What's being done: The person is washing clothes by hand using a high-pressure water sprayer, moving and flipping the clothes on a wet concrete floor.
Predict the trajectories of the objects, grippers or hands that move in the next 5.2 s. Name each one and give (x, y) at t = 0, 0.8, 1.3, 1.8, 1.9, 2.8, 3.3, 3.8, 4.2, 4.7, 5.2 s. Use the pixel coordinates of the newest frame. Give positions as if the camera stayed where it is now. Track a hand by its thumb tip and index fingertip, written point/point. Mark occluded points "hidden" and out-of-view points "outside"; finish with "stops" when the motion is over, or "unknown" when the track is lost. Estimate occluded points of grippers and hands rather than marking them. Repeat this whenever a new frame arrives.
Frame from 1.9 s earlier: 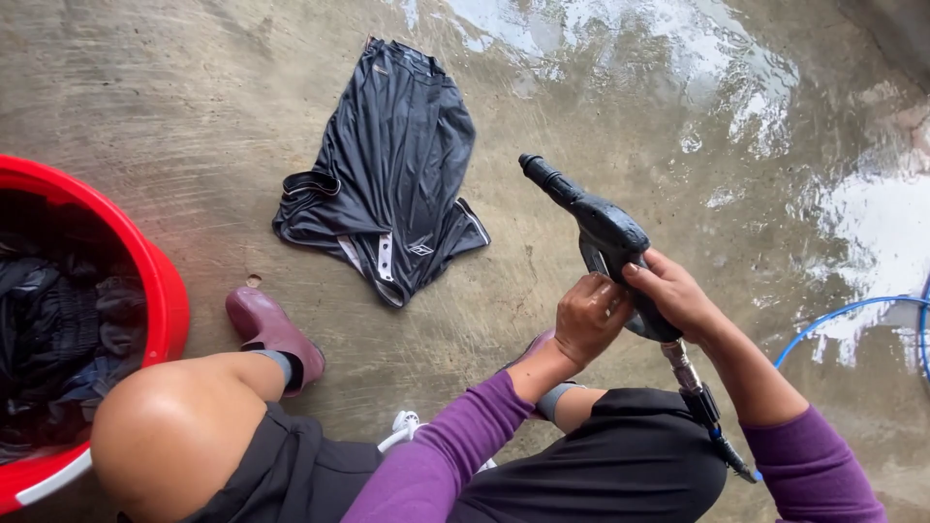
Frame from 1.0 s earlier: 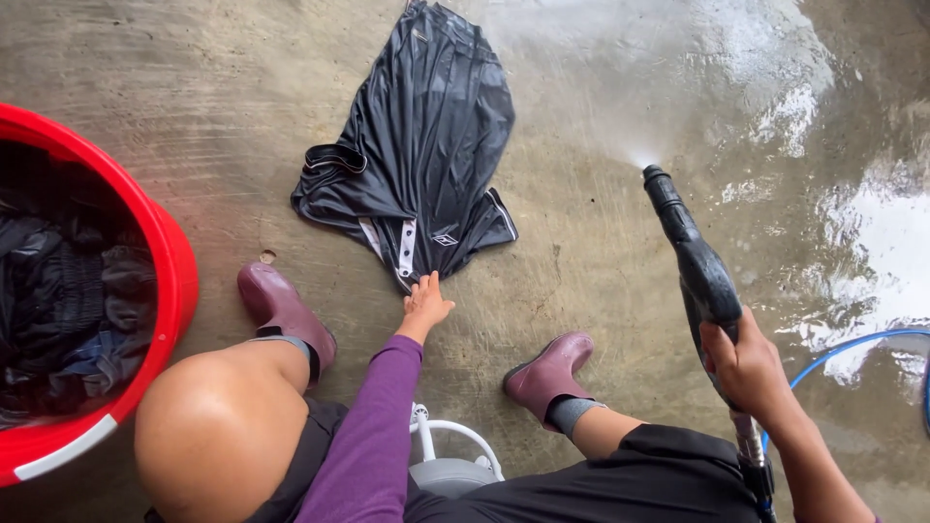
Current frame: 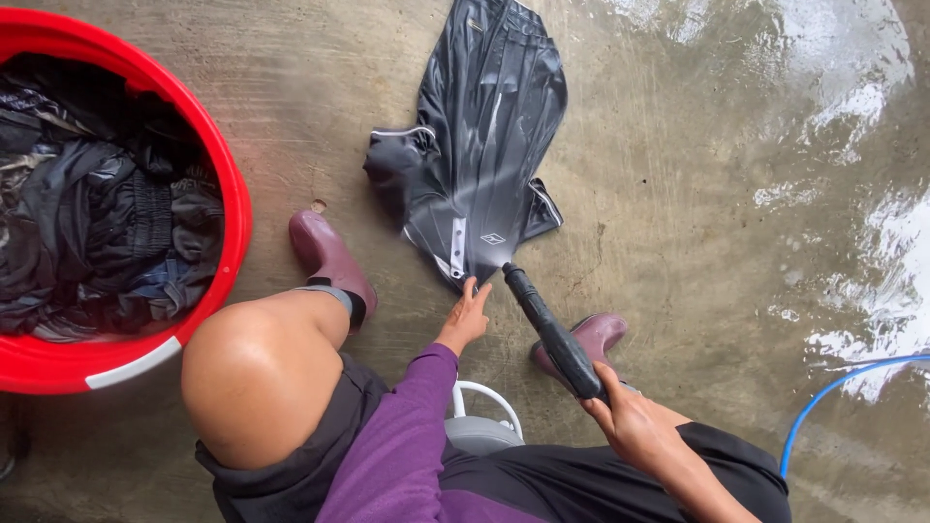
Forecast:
black polo shirt with white trim: (480, 150) (471, 150) (465, 154) (465, 154) (465, 154) (465, 154) (465, 154) (465, 154) (465, 154) (456, 138) (456, 142)
black pressure washer spray gun: (559, 343) (666, 355) (645, 359) (647, 360) (645, 360) (548, 382) (548, 382) (542, 378) (553, 376) (595, 349) (614, 347)
left hand: (479, 318)/(488, 285) (475, 290)/(480, 278) (633, 279)/(632, 294) (632, 279)/(642, 290) (632, 280)/(640, 290) (466, 312)/(474, 286) (467, 318)/(472, 290) (466, 315)/(472, 295) (481, 323)/(471, 288) (478, 289)/(472, 257) (467, 284)/(470, 268)
right hand: (588, 400)/(591, 369) (674, 412)/(678, 396) (651, 423)/(664, 398) (653, 430)/(667, 400) (652, 430)/(666, 403) (576, 432)/(580, 404) (577, 433)/(582, 403) (574, 433)/(577, 397) (589, 435)/(592, 396) (620, 419)/(621, 389) (644, 418)/(643, 381)

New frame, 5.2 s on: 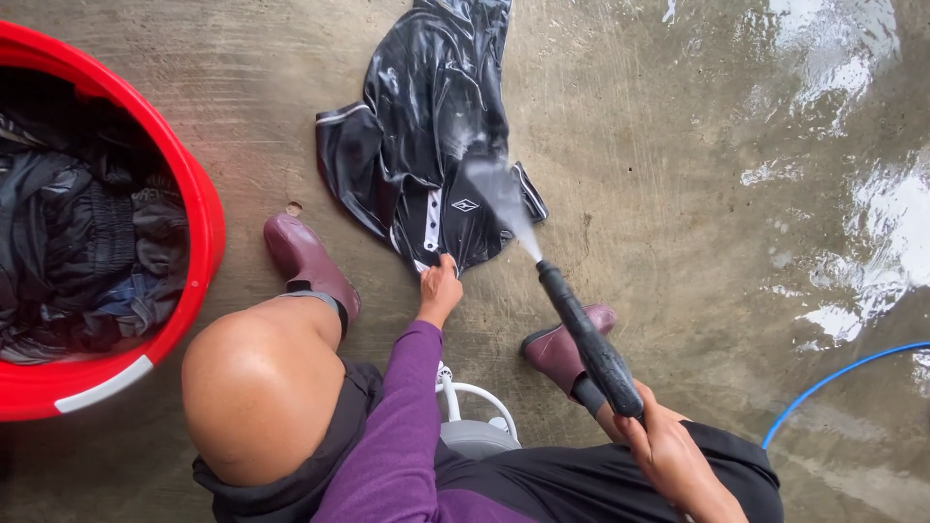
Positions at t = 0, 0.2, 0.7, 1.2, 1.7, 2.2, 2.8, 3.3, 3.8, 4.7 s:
black polo shirt with white trim: (432, 134) (434, 154) (432, 176) (432, 174) (429, 176) (425, 168) stops
black pressure washer spray gun: (593, 346) (590, 369) (583, 374) (548, 368) (545, 385) (513, 402) (497, 408) (541, 392) (561, 392) (579, 334)
left hand: (449, 281)/(451, 265) (456, 299)/(442, 282) (468, 317)/(465, 310) (456, 314)/(462, 312) (452, 339)/(469, 312) (453, 338)/(455, 315) (447, 347)/(446, 333) (444, 343)/(457, 323) stops
right hand: (624, 418)/(623, 379) (620, 427)/(612, 402) (604, 445)/(610, 404) (578, 439)/(582, 398) (577, 455)/(577, 414) (554, 471)/(551, 426) (536, 478)/(536, 432) (573, 453)/(570, 424) (588, 452)/(584, 420) (606, 412)/(601, 381)

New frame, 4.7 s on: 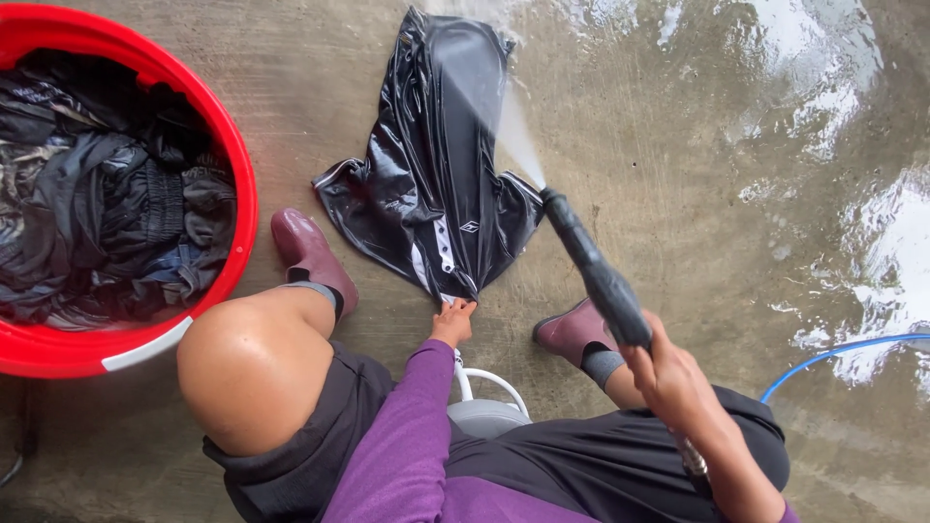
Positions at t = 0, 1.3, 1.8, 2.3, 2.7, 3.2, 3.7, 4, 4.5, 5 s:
black pressure washer spray gun: (602, 280) (539, 333) (619, 288) (595, 267) (554, 293) (550, 324) (536, 364) (531, 380) (555, 356) (608, 338)
right hand: (629, 346)/(623, 324) (575, 387)/(570, 358) (643, 346)/(642, 331) (621, 318)/(622, 314) (588, 338)/(587, 316) (584, 378)/(582, 347) (577, 422)/(575, 387) (567, 426)/(563, 400) (593, 418)/(586, 381) (636, 392)/(629, 372)

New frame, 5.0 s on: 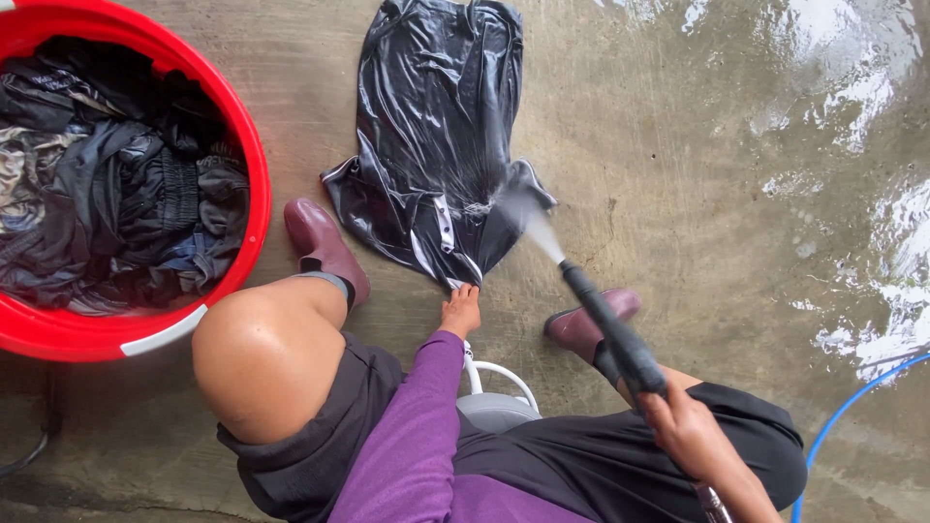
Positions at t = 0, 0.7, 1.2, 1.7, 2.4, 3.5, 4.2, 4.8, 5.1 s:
black polo shirt with white trim: (439, 145) (430, 143) (427, 143) (424, 145) (425, 143) (421, 141) (451, 196) (443, 197) (443, 196)
black pressure washer spray gun: (619, 337) (600, 331) (590, 309) (569, 313) (503, 315) (570, 287) (612, 284) (559, 284) (519, 338)
left hand: (473, 310)/(477, 291) (473, 311)/(479, 291) (472, 313)/(478, 291) (473, 312)/(479, 290) (474, 315)/(472, 296) (465, 287)/(461, 276) (475, 296)/(482, 268) (483, 333)/(474, 297) (480, 330)/(473, 297)
right hand: (647, 393)/(640, 372) (630, 386)/(625, 367) (616, 374)/(620, 349) (601, 363)/(599, 346) (542, 375)/(538, 338) (598, 336)/(597, 321) (640, 352)/(645, 323) (597, 354)/(596, 308) (550, 381)/(555, 365)

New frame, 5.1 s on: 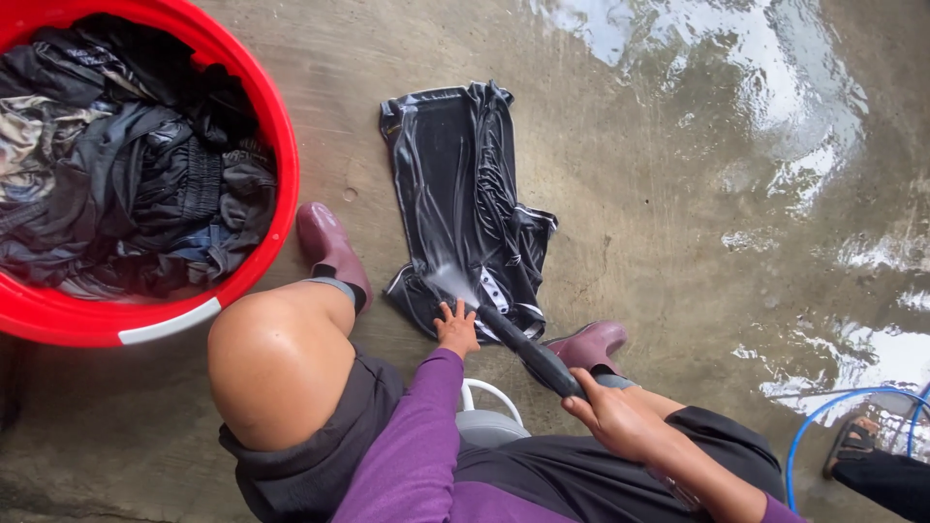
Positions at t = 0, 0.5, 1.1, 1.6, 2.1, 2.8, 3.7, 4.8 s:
black polo shirt with white trim: (462, 215) (462, 215) (462, 215) (462, 215) (462, 215) (462, 215) (451, 179) (522, 63)
black pressure washer spray gun: (535, 356) (546, 269) (590, 290) (603, 309) (586, 299) (573, 313) (630, 348) (760, 374)
left hand: (477, 349)/(473, 315) (476, 347)/(471, 315) (469, 340)/(471, 317) (468, 337)/(471, 315) (468, 336)/(472, 313) (466, 333)/(474, 313) (478, 301)/(459, 266) (658, 87)/(662, 88)
right hand: (565, 399)/(567, 385) (585, 336)/(583, 300) (619, 349)/(615, 334) (632, 358)/(633, 356) (620, 359)/(617, 334) (606, 375)/(600, 354) (653, 401)/(642, 391) (765, 446)/(751, 450)

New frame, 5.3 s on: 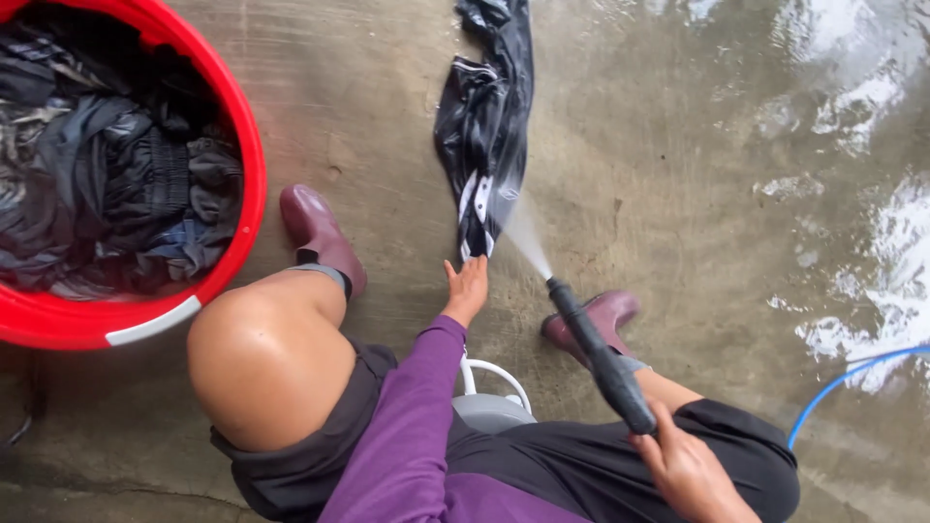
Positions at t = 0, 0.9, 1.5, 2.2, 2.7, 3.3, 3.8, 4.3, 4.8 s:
black polo shirt with white trim: (487, 123) (470, 133) stops
black pressure washer spray gun: (607, 366) (560, 366) (543, 350) (521, 336) (522, 344) (536, 346) (538, 347) (561, 335) (599, 314)
left hand: (477, 273)/(483, 256) (466, 291)/(474, 269) (467, 294)/(472, 271) (469, 299)/(471, 282) (471, 307)/(470, 286) (466, 297)/(471, 274) (468, 299)/(472, 274) (469, 294)/(480, 268) (467, 256)/(472, 244)
right hand: (635, 438)/(638, 406) (590, 423)/(591, 391) (571, 412)/(572, 376) (552, 394)/(554, 358) (550, 395)/(553, 365) (565, 401)/(568, 369) (565, 404)/(569, 369) (584, 399)/(588, 361) (610, 368)/(613, 341)

